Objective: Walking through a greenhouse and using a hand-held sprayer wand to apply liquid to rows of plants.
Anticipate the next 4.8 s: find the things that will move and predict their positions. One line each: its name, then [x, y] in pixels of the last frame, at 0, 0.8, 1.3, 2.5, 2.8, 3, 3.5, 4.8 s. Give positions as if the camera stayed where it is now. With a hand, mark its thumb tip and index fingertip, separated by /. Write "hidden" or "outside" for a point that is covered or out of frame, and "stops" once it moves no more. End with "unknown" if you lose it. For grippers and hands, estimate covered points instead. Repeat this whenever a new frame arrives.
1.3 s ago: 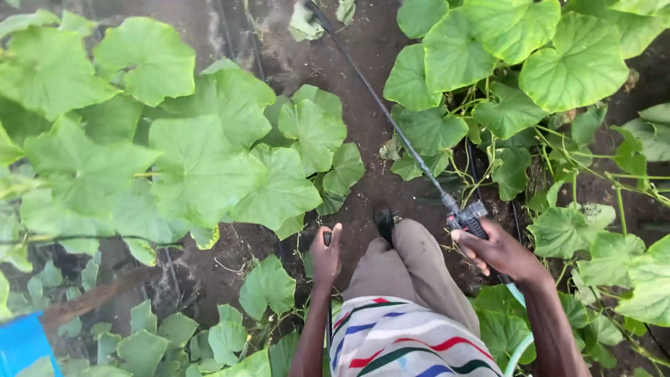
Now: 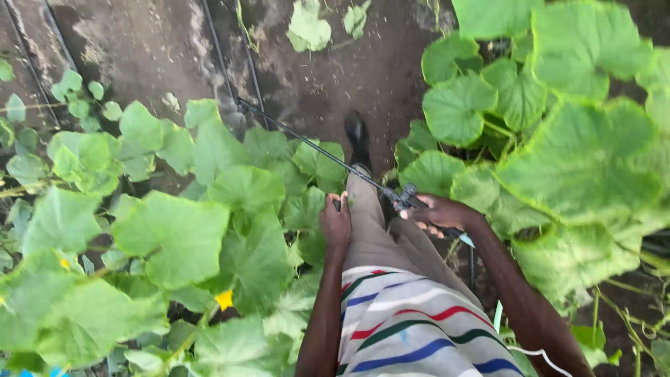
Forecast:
black sprayer wand: [351, 170] [294, 74] outside outside outside outside outside outside
black sprayer pump lever: [337, 205] [272, 112] [251, 26] outside outside outside outside outside
left hand: [344, 191]/[341, 199] [275, 93]/[277, 112] [259, 5]/[262, 33] outside outside outside outside outside
right hand: [408, 212]/[406, 210] [394, 56]/[388, 67] outside outside outside outside outside outside

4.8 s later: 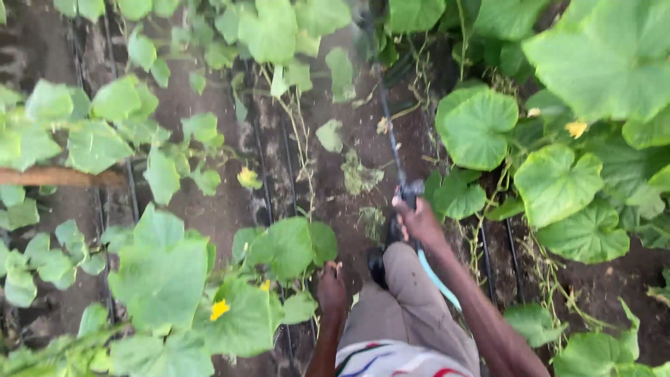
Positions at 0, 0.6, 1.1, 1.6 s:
black sprayer wand: [394, 145] [407, 122] [402, 18] outside
black sprayer pump lever: [334, 271] [320, 207] [353, 154] [360, 134]
left hand: [341, 260]/[339, 265] [336, 189]/[333, 211] [362, 146]/[356, 152] [372, 127]/[364, 135]
right hand: [398, 195]/[402, 209] [408, 153]/[411, 161] [424, 86]/[437, 106] [438, 43]/[466, 64]

